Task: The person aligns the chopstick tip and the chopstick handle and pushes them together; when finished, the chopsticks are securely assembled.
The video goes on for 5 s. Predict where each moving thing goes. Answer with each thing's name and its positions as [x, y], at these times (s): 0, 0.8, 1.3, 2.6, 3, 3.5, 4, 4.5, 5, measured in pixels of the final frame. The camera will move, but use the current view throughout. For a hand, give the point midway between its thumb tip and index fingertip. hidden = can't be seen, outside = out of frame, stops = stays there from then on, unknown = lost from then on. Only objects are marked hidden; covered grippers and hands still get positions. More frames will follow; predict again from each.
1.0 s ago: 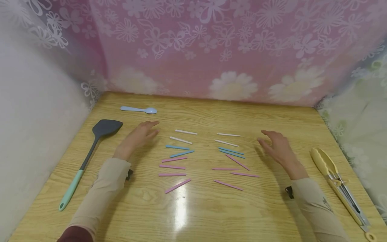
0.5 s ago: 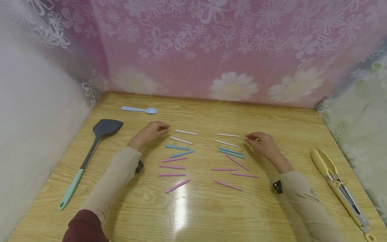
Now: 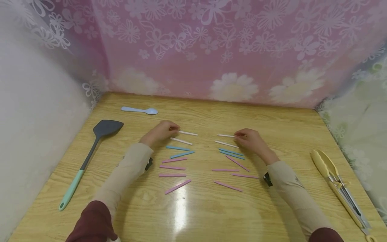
white chopstick handle: [187, 133] [187, 133] [188, 132] [197, 135] [198, 135] [197, 137] [196, 135] [193, 131] [192, 134]
white chopstick tip: [229, 136] [228, 136] [229, 135] [218, 138] [215, 137] [216, 139] [215, 137] stops
left hand: [183, 130] [188, 133] [188, 132] [194, 136] [196, 136] [197, 138] [197, 136] [194, 131] [193, 134]
right hand: [238, 136] [234, 137] [235, 137] [224, 140] [223, 140] [224, 141] [223, 139] stops

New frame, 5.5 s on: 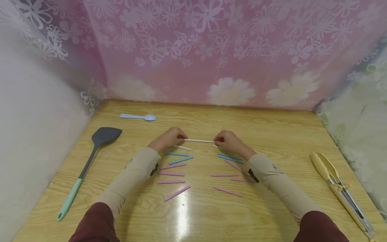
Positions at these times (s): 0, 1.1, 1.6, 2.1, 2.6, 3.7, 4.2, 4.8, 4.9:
white chopstick handle: [181, 147] [181, 147] [181, 147] [181, 146] [181, 147] [191, 147] stops
left hand: [190, 140] [190, 139] [181, 142] [183, 146] [183, 146] [193, 147] stops
right hand: [218, 143] [220, 141] [229, 146] [229, 149] [228, 149] [218, 152] stops

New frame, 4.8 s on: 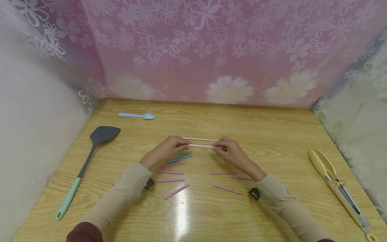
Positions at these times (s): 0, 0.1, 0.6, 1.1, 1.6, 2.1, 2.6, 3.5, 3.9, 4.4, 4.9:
left hand: [194, 146] [194, 146] [194, 146] [194, 146] [193, 142] [188, 143] [187, 143] [187, 143] [187, 143] [179, 145] [179, 152]
right hand: [216, 148] [216, 148] [216, 148] [215, 148] [219, 144] [220, 145] [219, 146] [219, 146] [220, 145] [230, 149] [234, 155]

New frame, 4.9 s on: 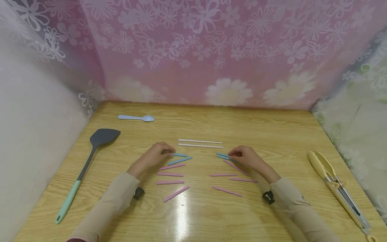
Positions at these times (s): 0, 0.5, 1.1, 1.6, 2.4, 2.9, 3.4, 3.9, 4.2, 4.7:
blue chopstick handle: [176, 155] [176, 154] [176, 155] [176, 154] [189, 150] [190, 150] [191, 151] [192, 153] [192, 152] [192, 149]
blue chopstick tip: [228, 157] [228, 156] [227, 156] [227, 153] [212, 152] [212, 152] [212, 152] [211, 153] [210, 152] [212, 149]
left hand: [178, 153] [179, 154] [178, 154] [179, 154] [190, 151] [191, 152] [192, 152] [193, 153] [193, 152] [192, 149]
right hand: [233, 157] [233, 156] [233, 155] [232, 154] [219, 154] [219, 154] [217, 153] [217, 155] [216, 154] [218, 151]

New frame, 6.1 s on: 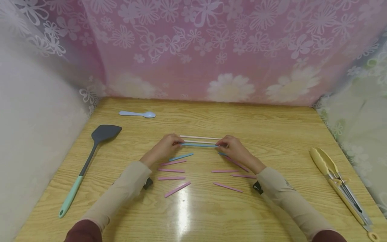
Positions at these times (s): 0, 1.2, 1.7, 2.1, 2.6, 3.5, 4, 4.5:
left hand: [188, 145] [188, 146] [188, 146] [185, 146] [183, 151] [183, 157] [183, 158] [185, 156]
right hand: [220, 148] [221, 149] [222, 149] [224, 148] [232, 149] [238, 157] [237, 157] [235, 156]

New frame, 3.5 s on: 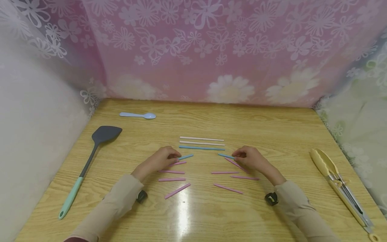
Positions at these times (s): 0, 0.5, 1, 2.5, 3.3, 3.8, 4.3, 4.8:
blue chopstick handle: [182, 158] [182, 158] [184, 155] [193, 156] [194, 156] [193, 155] [191, 150] [190, 151]
blue chopstick tip: [230, 157] [230, 157] [228, 154] [214, 157] [213, 157] [212, 155] stops
left hand: [184, 158] [183, 159] [185, 157] [193, 157] [194, 157] [194, 155] [191, 150] [189, 152]
right hand: [238, 158] [238, 158] [235, 157] [221, 158] [219, 159] [219, 157] [222, 153] [222, 153]

